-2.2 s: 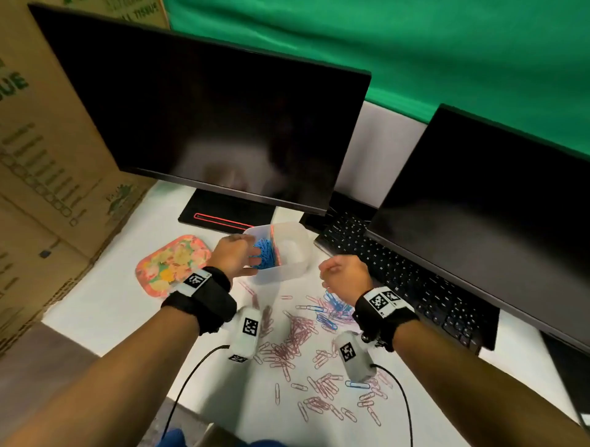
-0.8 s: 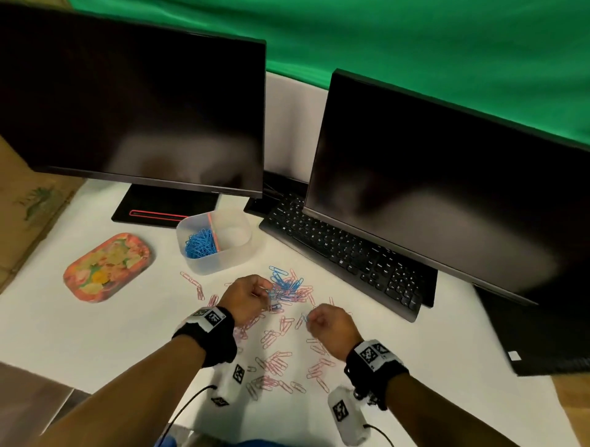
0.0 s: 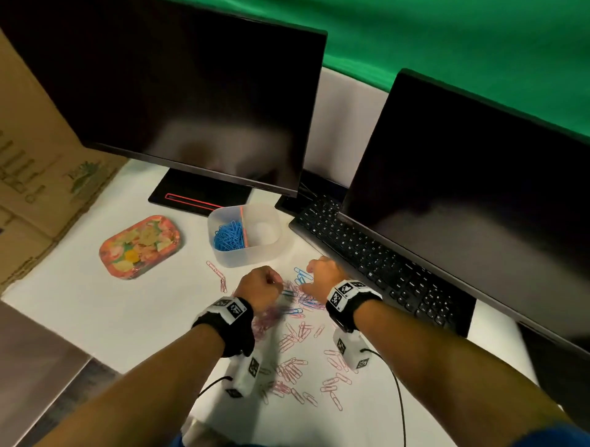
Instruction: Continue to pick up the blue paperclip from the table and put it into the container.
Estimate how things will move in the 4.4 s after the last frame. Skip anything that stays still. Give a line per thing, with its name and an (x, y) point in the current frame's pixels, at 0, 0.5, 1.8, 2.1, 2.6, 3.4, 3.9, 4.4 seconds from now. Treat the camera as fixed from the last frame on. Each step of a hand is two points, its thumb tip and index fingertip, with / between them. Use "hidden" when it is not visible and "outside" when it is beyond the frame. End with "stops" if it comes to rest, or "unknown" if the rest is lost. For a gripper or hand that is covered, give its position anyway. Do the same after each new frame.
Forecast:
left hand: (276, 287)/(281, 285) (278, 292)/(281, 292) (212, 223)/(217, 221) (256, 243)/(263, 244) (280, 282)/(290, 278) (277, 294)/(287, 276) (294, 307)/(300, 303) (287, 298)/(293, 302)
right hand: (302, 284)/(311, 269) (305, 279)/(310, 280) (235, 211)/(232, 212) (312, 244)/(299, 248) (326, 296)/(319, 291) (338, 301)/(331, 293) (331, 296)/(325, 289) (337, 305)/(335, 311)

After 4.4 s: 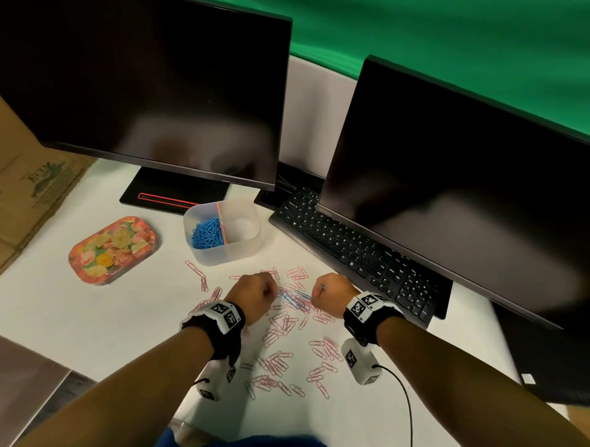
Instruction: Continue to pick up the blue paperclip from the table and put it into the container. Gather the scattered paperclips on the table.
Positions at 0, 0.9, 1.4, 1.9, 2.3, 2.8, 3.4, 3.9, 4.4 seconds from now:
bunch of blue paperclips: (291, 298) (240, 255) (209, 232) hidden hidden hidden hidden hidden hidden
left hand: (270, 292)/(276, 296) (228, 233)/(247, 239) (197, 206)/(194, 204) (282, 292)/(292, 288) (283, 297)/(286, 297) (271, 298)/(278, 299) (253, 282)/(255, 272) (198, 227)/(198, 219) (189, 286)/(187, 258)
right hand: (320, 296)/(318, 302) (282, 245)/(278, 226) (302, 303)/(303, 297) (318, 305)/(317, 308) (317, 307)/(318, 306) (300, 291)/(292, 285) (289, 291)/(284, 282) (217, 227)/(213, 219) (299, 288)/(299, 263)

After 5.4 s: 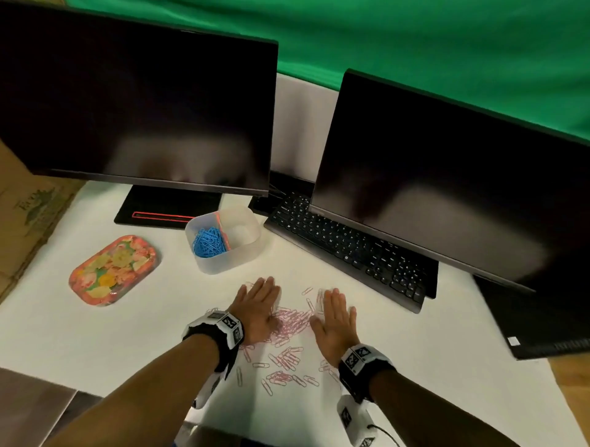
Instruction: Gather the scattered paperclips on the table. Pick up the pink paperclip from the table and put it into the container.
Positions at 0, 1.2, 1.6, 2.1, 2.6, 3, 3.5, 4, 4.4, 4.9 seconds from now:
clear plastic divided container: (224, 240) (224, 240) (224, 240) (224, 240) (224, 240) (222, 234) (239, 254) stops
pile of pink paperclips: (289, 332) (286, 333) (284, 327) (280, 337) (280, 337) (280, 337) (280, 337) (280, 337) (280, 337) (263, 338)
bunch of pink paperclips: hidden hidden hidden (299, 318) (309, 310) (310, 302) (282, 243) (258, 262) (258, 262) hidden
left hand: (279, 318)/(278, 283) (275, 357)/(276, 303) (276, 336)/(278, 315) (265, 313)/(270, 315) (244, 219)/(245, 219) (252, 247)/(251, 238) (264, 277)/(271, 264) (218, 337)/(214, 303) (258, 312)/(261, 280) (231, 376)/(219, 319)
right hand: (316, 316)/(329, 292) (281, 367)/(303, 302) (286, 331)/(277, 311) (295, 320)/(289, 315) (301, 313)/(297, 309) (301, 307)/(299, 303) (272, 248)/(271, 242) (261, 244)/(259, 236) (297, 284)/(288, 266) (278, 339)/(260, 308)

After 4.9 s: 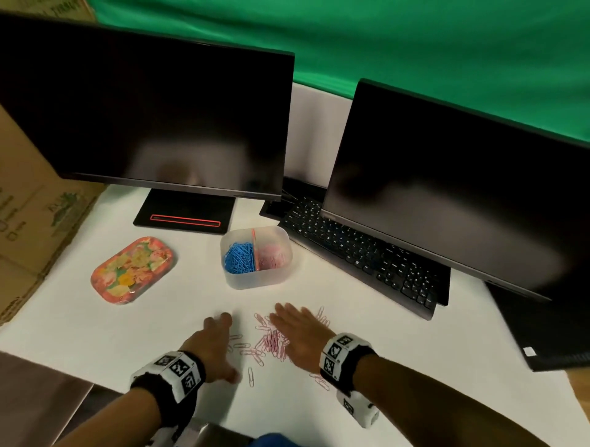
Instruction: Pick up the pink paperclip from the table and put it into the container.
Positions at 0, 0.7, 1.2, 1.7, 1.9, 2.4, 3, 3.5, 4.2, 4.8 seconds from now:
pile of pink paperclips: (275, 339) (296, 340) (296, 332) (296, 336) (296, 336) (296, 336) (296, 336) (293, 330) (302, 330) (299, 321)
bunch of pink paperclips: hidden hidden hidden (311, 325) (314, 326) (297, 268) hidden hidden hidden hidden
left hand: (243, 376)/(231, 320) (288, 367)/(285, 314) (289, 333)/(294, 330) (291, 302)/(295, 301) (290, 262)/(291, 262) (275, 248)/(276, 241) (268, 382)/(265, 335) (287, 349)/(275, 333) (292, 344)/(289, 309) (291, 324)/(295, 323)
right hand: (289, 341)/(272, 310) (307, 353)/(305, 319) (296, 334)/(293, 323) (307, 328)/(305, 324) (308, 328)/(308, 322) (293, 276)/(294, 275) (297, 312)/(305, 311) (301, 359)/(307, 360) (327, 335)/(322, 317) (299, 324)/(294, 319)

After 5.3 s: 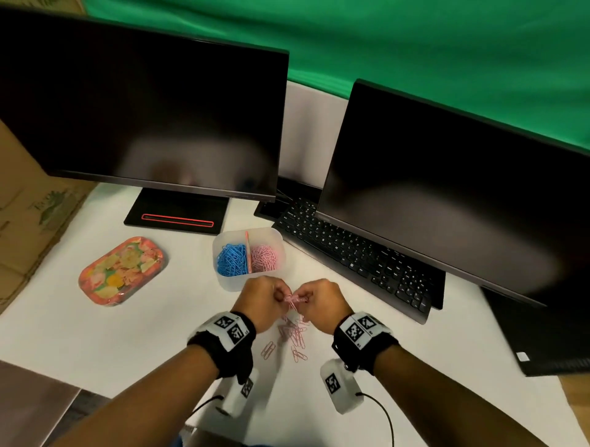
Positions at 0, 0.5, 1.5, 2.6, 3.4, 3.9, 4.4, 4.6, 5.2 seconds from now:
pile of pink paperclips: (291, 300) (266, 251) (265, 259) stops
small bunch of pink paperclips: (291, 338) (291, 338) (291, 338) (290, 339) (275, 246) hidden hidden hidden hidden
left hand: (287, 307)/(292, 303) (264, 253)/(265, 242) (274, 344)/(277, 320) (282, 337)/(289, 335) (251, 261)/(258, 260) (288, 347)/(304, 327) (286, 336)/(291, 335) (283, 337)/(287, 333) (278, 311)/(284, 313)
right hand: (297, 304)/(290, 303) (271, 251)/(265, 245) (303, 371)/(309, 321) (299, 342)/(295, 331) (280, 248)/(271, 247) (307, 343)/(315, 327) (302, 339)/(300, 338) (305, 339)/(301, 340) (303, 311)/(293, 315)

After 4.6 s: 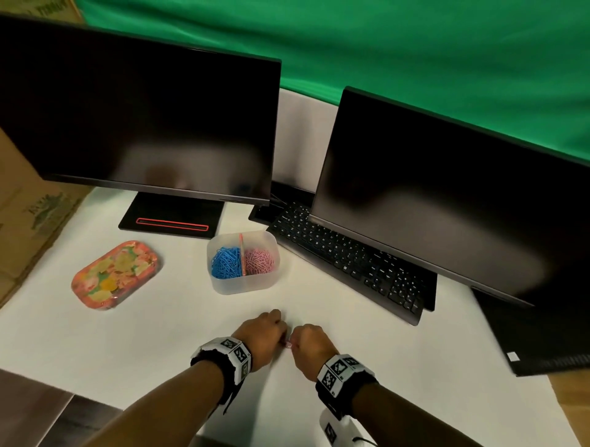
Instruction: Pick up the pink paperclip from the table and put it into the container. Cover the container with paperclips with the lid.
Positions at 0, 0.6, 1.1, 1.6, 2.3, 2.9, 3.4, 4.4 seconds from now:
left hand: (277, 340)/(281, 335) (272, 313)/(278, 315) (252, 251)/(257, 252) (262, 314)/(267, 313) (261, 337)/(266, 332) (299, 350)/(307, 342) (286, 319)/(289, 321) (138, 299)/(115, 256)
right hand: (299, 342)/(295, 342) (297, 313)/(287, 317) (272, 246)/(265, 241) (291, 366)/(278, 342) (309, 377)/(300, 375) (335, 312)/(324, 310) (304, 281)/(298, 279) (283, 258)/(278, 261)

